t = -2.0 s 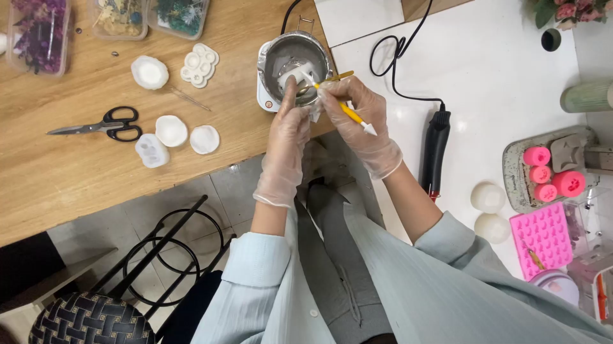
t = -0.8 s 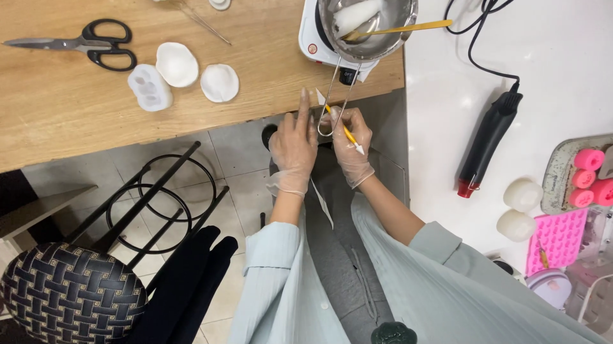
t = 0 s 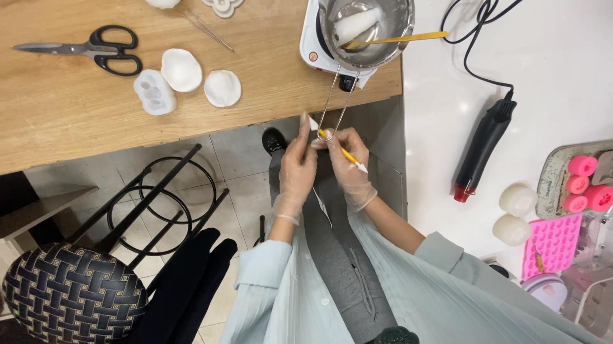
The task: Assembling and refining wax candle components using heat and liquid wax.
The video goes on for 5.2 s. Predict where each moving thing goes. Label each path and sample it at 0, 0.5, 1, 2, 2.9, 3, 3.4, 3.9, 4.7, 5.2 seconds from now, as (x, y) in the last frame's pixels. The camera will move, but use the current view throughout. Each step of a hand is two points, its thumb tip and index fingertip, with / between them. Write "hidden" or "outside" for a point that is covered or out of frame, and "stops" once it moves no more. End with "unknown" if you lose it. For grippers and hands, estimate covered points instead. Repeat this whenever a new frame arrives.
yellow sculpting tool with white tips: (339, 147) (428, 144) (426, 58) (394, 129) (342, 123) (342, 121) (334, 124) (339, 114) stops
left hand: (312, 147)/(305, 112) (386, 148)/(378, 96) (374, 80)/(361, 39) (244, 134)/(225, 113) (317, 127)/(306, 86) (317, 128)/(308, 87) (319, 121)/(311, 86) (315, 124)/(306, 82) (301, 129)/(280, 89) (305, 129)/(289, 83)
right hand: (329, 138)/(329, 140) (418, 135)/(415, 133) (408, 47)/(404, 45) (385, 118)/(383, 124) (336, 111)/(337, 117) (336, 112)/(336, 115) (325, 113)/(326, 114) (331, 104)/(334, 109) (336, 107)/(338, 108) (329, 110)/(330, 110)

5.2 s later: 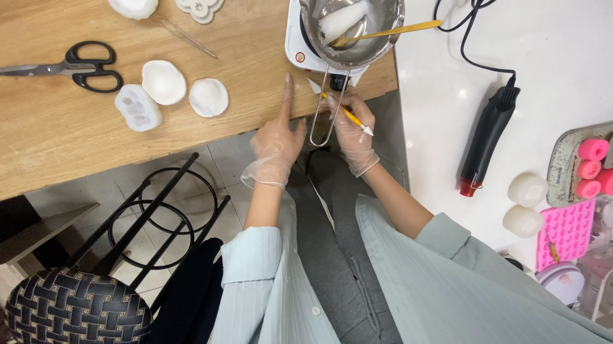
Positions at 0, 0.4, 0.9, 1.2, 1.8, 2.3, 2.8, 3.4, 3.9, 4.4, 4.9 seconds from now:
yellow sculpting tool with white tips: (341, 108) (326, 116) (341, 122) (319, 121) (331, 170) (346, 130) (329, 132) (319, 129) (329, 175) (434, 97) (434, 64)
left hand: (303, 124)/(284, 75) (302, 123)/(289, 74) (298, 122)/(290, 77) (303, 126)/(290, 84) (311, 176)/(290, 139) (303, 147)/(282, 111) (304, 141)/(289, 101) (299, 135)/(290, 99) (307, 180)/(290, 147) (333, 84)/(350, 36) (333, 36)/(354, 21)
right hand: (329, 102)/(329, 103) (315, 114)/(316, 112) (333, 115)/(334, 117) (310, 116)/(312, 114) (320, 163)/(318, 163) (341, 122)/(336, 127) (320, 125)/(320, 125) (309, 123)/(310, 127) (317, 169)/(314, 170) (417, 86)/(413, 87) (410, 48)/(405, 50)

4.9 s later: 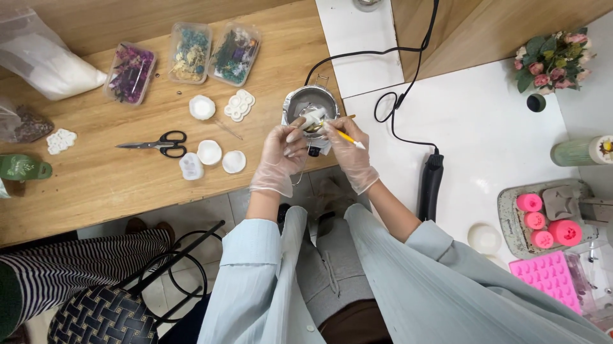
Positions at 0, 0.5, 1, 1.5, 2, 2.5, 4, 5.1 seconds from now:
yellow sculpting tool with white tips: (341, 134) (341, 133) (351, 133) (336, 133) (374, 151) (329, 211) hidden hidden
left hand: (292, 128)/(302, 120) (289, 123)/(305, 126) (305, 129)/(303, 111) (295, 112)/(294, 125) (272, 197)/(268, 189) (282, 216)/(287, 211) (320, 269)/(317, 266) (441, 281)/(474, 270)
right hand: (325, 128)/(325, 129) (324, 129)/(324, 129) (340, 122)/(338, 128) (330, 127)/(331, 123) (371, 138)/(371, 138) (334, 210)/(333, 203) (367, 332)/(379, 320) outside

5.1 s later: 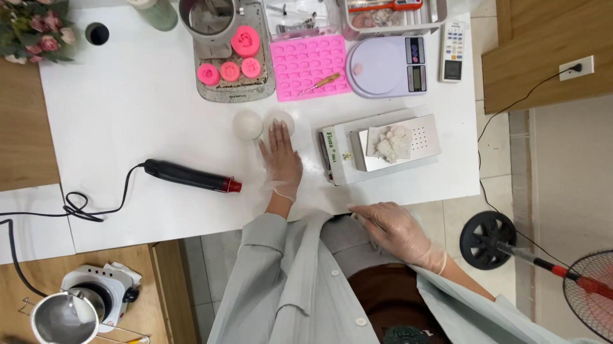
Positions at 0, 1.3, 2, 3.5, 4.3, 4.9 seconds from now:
small pale pink wax piece: (357, 69) (357, 69) (357, 69) hidden (343, 186) (337, 192)
left hand: (295, 155)/(281, 124) (279, 149)/(255, 126) (278, 151)/(258, 124) (386, 255)/(353, 248) (351, 274)/(329, 220) (350, 260)/(337, 206)
right hand: (362, 222)/(354, 208) (320, 212)/(310, 191) (327, 205)/(321, 188) (370, 92)/(373, 67) (363, 229)/(354, 222) (396, 256)/(404, 213)

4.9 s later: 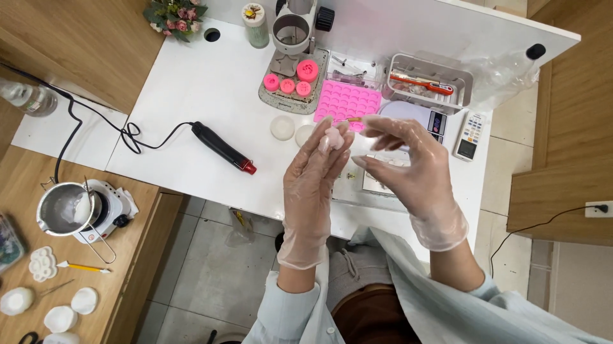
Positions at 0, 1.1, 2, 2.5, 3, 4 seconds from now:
small pale pink wax piece: (333, 140) hidden (82, 193) stops
left hand: (320, 145)/(327, 121) (113, 223)/(104, 219) (33, 210)/(21, 198) (115, 245)/(96, 248) (87, 235)/(62, 237) (366, 207)/(354, 192)
right hand: (353, 164)/(365, 122) (303, 219)/(291, 197) (270, 215)/(265, 195) (231, 224)/(221, 212) (270, 222)/(261, 207) (467, 187)/(478, 155)

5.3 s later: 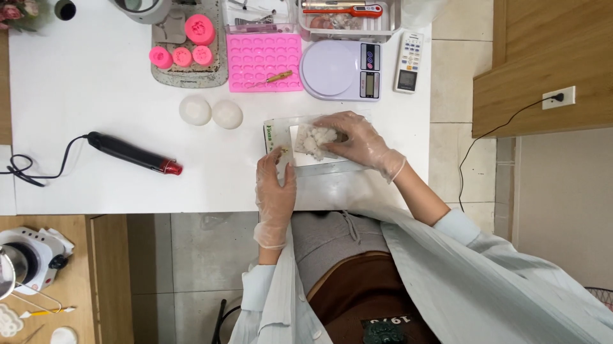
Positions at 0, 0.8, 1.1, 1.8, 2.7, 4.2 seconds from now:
black heat gun with red nozzle: (134, 154) (133, 153) (110, 168) (280, 220) (105, 247) (77, 272)
white boxy machine with perforated metal top: (316, 145) (316, 145) (316, 145) (316, 145) (312, 148) (214, 170)
crumpled white tissue: (315, 140) (320, 140) (320, 140) (320, 140) (320, 140) (211, 166)
left hand: (290, 164)/(278, 148) (157, 149)/(158, 158) (158, 178)/(152, 165) (293, 204)/(275, 180) (190, 215)/(157, 206) (156, 232)/(127, 230)
right hand: (326, 150)/(315, 124) (371, 142)/(368, 122) (370, 144)/(362, 122) (256, 256)/(228, 233) (341, 176)/(340, 114) (236, 189)/(221, 142)

